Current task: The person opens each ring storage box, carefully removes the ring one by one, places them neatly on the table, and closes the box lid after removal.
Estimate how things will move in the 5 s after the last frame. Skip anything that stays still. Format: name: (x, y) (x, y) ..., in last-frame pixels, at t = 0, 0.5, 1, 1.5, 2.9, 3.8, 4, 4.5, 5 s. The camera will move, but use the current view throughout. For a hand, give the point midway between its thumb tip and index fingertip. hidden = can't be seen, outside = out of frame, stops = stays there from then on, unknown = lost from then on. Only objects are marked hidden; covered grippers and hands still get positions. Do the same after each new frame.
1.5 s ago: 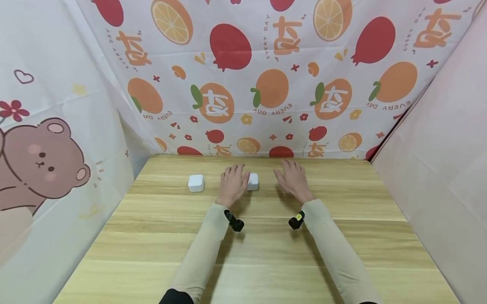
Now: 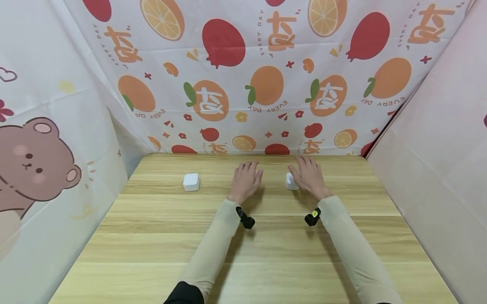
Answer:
left hand: (247, 166) (252, 166) (257, 166) (261, 167) (269, 176) (273, 179) stops

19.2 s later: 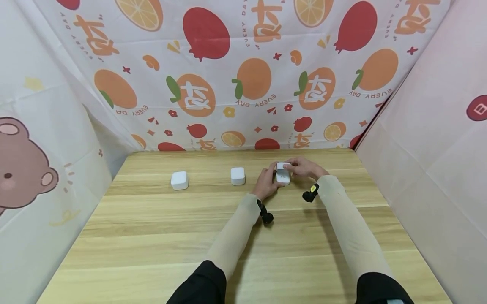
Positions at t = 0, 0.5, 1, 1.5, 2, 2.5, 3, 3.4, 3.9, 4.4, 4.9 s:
right hand: (271, 166) (271, 164) (271, 164) (271, 164) (272, 163) (277, 157) (279, 154) (280, 156) (279, 160) (278, 167) (279, 172)

